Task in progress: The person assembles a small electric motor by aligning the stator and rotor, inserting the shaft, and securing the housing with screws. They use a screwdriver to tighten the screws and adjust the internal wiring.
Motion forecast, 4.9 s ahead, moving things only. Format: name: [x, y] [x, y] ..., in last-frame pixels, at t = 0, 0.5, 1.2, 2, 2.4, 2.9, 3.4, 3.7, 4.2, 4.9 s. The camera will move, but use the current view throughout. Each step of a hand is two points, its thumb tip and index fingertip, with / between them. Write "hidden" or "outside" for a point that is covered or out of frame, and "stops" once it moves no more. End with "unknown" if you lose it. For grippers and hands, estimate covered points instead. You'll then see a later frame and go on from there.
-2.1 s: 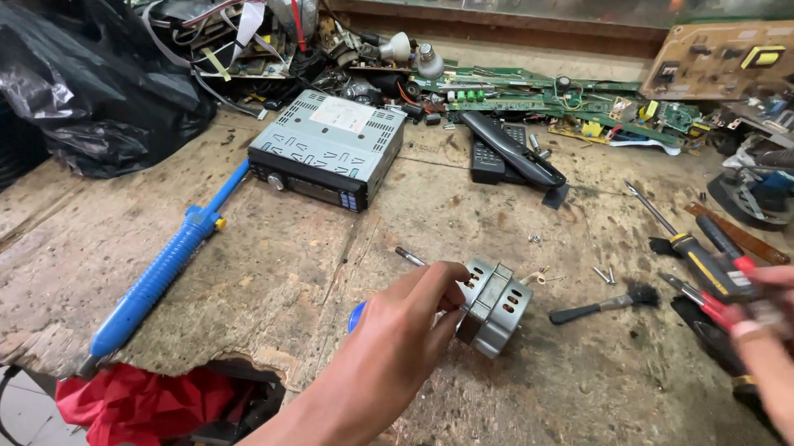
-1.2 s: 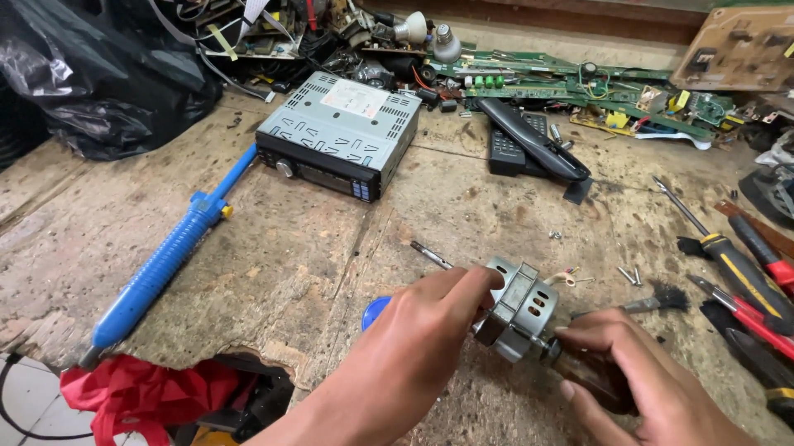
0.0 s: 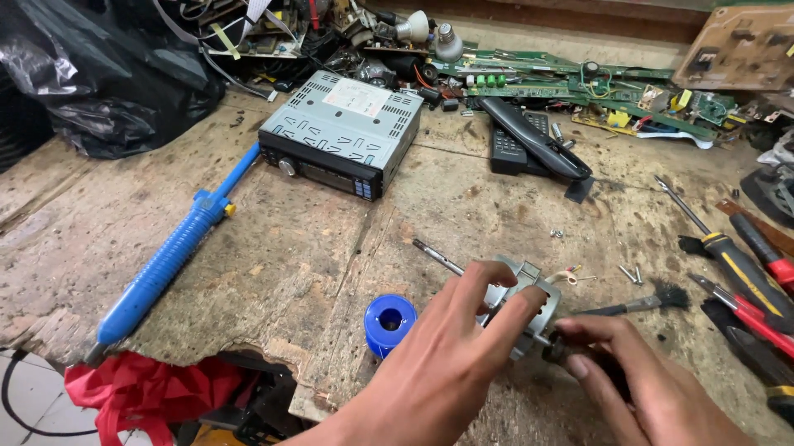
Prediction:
stubby amber-handled screwdriver: [588, 362] [592, 366] [590, 362] [585, 358] [583, 382] [579, 338] [627, 346] [591, 380] [586, 373] [590, 356]
left hand: [482, 342]/[534, 297] [477, 345]/[533, 301] [487, 347]/[532, 301] [494, 366]/[538, 302] [492, 358]/[535, 303] [487, 349]/[514, 299] [502, 355]/[500, 301] [510, 351]/[508, 308] stops
right hand: [575, 362]/[562, 325] [561, 383]/[572, 336] [578, 357]/[566, 329] [574, 364]/[565, 335] [555, 386]/[571, 338] [545, 375]/[579, 333] [650, 367]/[627, 328] [597, 409]/[592, 372] [594, 400]/[581, 362] [609, 376]/[594, 337]

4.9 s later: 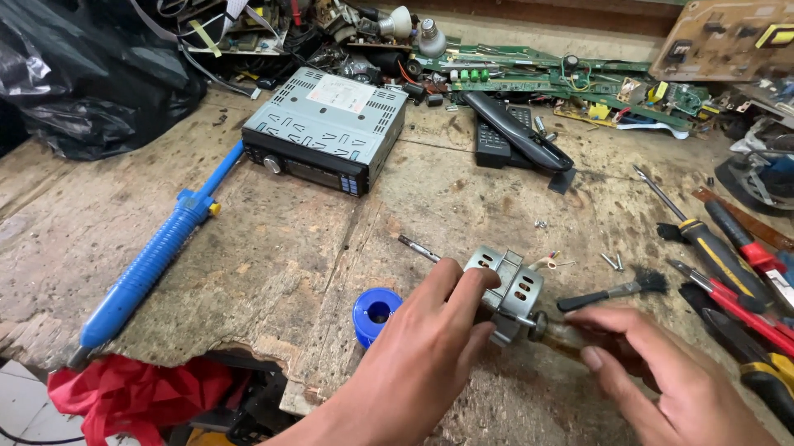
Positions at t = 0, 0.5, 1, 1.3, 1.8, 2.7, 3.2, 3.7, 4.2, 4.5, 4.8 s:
stubby amber-handled screwdriver: [571, 339] [576, 346] [568, 348] [563, 346] [557, 340] [553, 341] [556, 339] [552, 345] [536, 332] [568, 349] [733, 285]
left hand: [489, 337]/[491, 290] [490, 335]/[495, 292] [491, 334]/[494, 293] [486, 332]/[494, 292] [485, 333]/[495, 291] [491, 341]/[486, 285] [492, 342]/[476, 310] [506, 353]/[480, 317] [499, 353]/[479, 317] [509, 349]/[483, 316] [556, 348]/[491, 291]
right hand: [589, 358]/[575, 321] [570, 364]/[552, 317] [553, 366]/[552, 314] [555, 346]/[546, 314] [547, 359]/[557, 323] [537, 355]/[546, 319] [534, 363]/[548, 341] [534, 347]/[535, 347] [526, 361]/[547, 356] [527, 346]/[540, 356] [647, 295]/[658, 284]

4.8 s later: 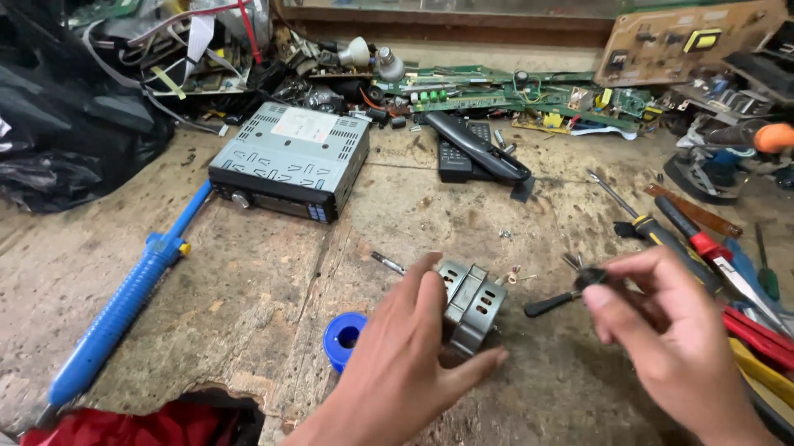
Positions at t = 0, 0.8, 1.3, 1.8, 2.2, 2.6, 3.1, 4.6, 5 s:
stubby amber-handled screwdriver: [614, 295] [688, 285] [655, 292] stops
small silver screw: [569, 260] [569, 260] [546, 263] [517, 267] [486, 272] [502, 283] [497, 287] [496, 284] [492, 279]
left hand: [507, 359]/[446, 309] [479, 218]/[498, 228] [495, 227]/[500, 226] [461, 282]/[460, 274] [457, 272]/[458, 268] [471, 271]/[474, 268] [478, 262]/[482, 255] [497, 269]/[484, 264] [498, 273]/[485, 260]
right hand: [591, 299]/[602, 287] [613, 298]/[628, 275] [583, 279]/[592, 269] [575, 260]/[580, 260] [497, 280]/[487, 272] [518, 290]/[518, 291] [511, 303]/[505, 292] [506, 291]/[496, 268] [501, 287]/[493, 264]

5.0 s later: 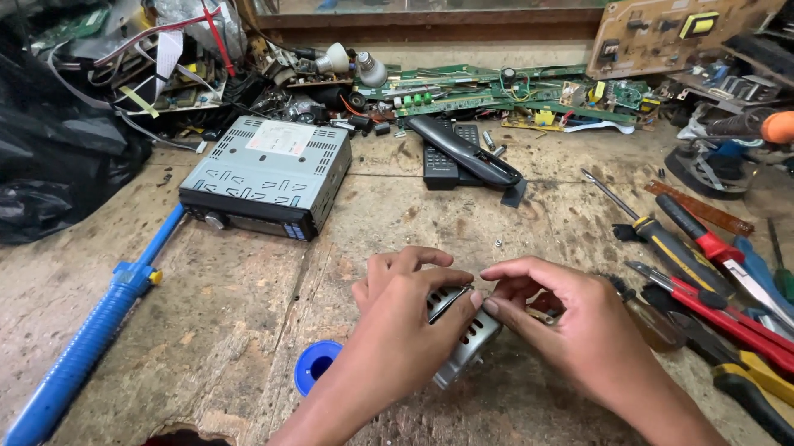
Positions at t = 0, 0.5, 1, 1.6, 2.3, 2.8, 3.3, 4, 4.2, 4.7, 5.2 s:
stubby amber-handled screwdriver: [648, 320] [648, 320] [648, 320] [632, 297] [562, 346] [557, 348] [560, 350] [547, 341] [555, 351] [554, 350] [552, 346]
left hand: [482, 296]/[471, 279] [485, 315]/[467, 284] [486, 308]/[466, 287] [480, 305]/[462, 290] [483, 313]/[466, 288] [479, 311]/[464, 290] [483, 311]/[466, 288] [480, 307]/[466, 289] [480, 304]/[467, 289] [477, 306]/[472, 299] [479, 310]/[464, 295]
right hand: [487, 310]/[480, 283] [490, 314]/[485, 298] [499, 312]/[486, 300] [631, 316]/[645, 307] [542, 356]/[539, 333] [543, 360]/[542, 335] [546, 363]/[544, 337] [550, 339]/[527, 312] [521, 374]/[528, 311] [526, 362]/[535, 323] [522, 356]/[540, 322]

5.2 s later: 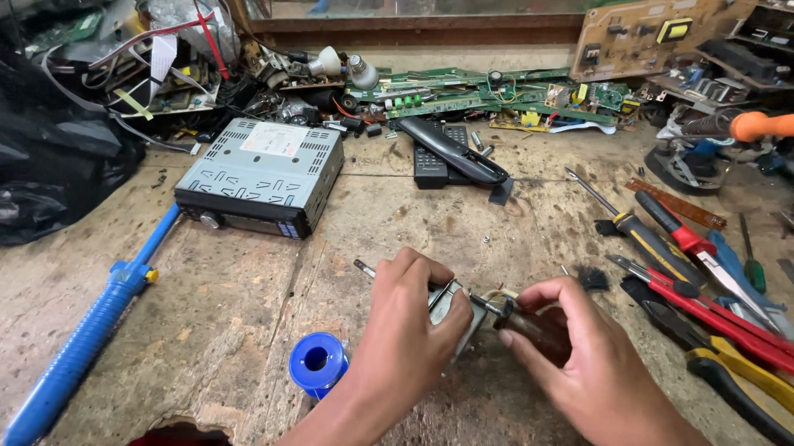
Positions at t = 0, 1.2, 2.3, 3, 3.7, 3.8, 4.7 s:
left hand: [466, 298]/[452, 285] [465, 297]/[451, 288] [467, 297]/[453, 286] [466, 297]/[454, 291] [485, 303]/[453, 293] [504, 392]/[456, 303] [478, 355]/[451, 308]
right hand: [506, 342]/[523, 310] [514, 326]/[515, 306] [507, 351]/[512, 294] [514, 334]/[514, 282] [522, 322]/[519, 284] [523, 325]/[514, 290] [521, 326]/[513, 305]

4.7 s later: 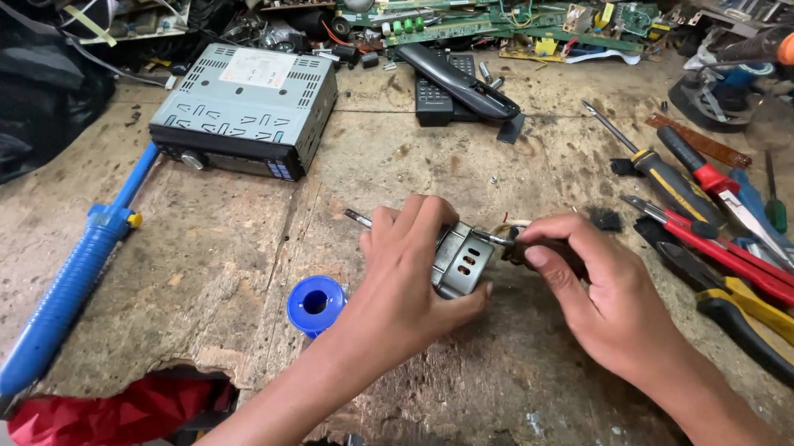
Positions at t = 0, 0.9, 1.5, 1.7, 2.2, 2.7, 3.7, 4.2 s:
small silver electric motor: [457, 260] [458, 261] [459, 261] [460, 258] [460, 260] [461, 262] [433, 248] [502, 252]
stubby amber-handled screwdriver: [546, 254] [539, 264] [540, 260] [531, 261] [537, 265] [536, 260] [647, 232] [684, 256]
left hand: [484, 293]/[456, 244] [486, 291]/[452, 247] [477, 297]/[455, 245] [475, 295]/[455, 234] [480, 292]/[456, 242] [481, 293]/[457, 233] [455, 258]/[411, 191] [533, 283]/[488, 164]
right hand: [532, 262]/[523, 241] [518, 279]/[524, 242] [518, 279]/[525, 236] [512, 287]/[514, 238] [509, 280]/[519, 242] [515, 256]/[519, 264] [617, 239]/[640, 224] [534, 302]/[504, 248]

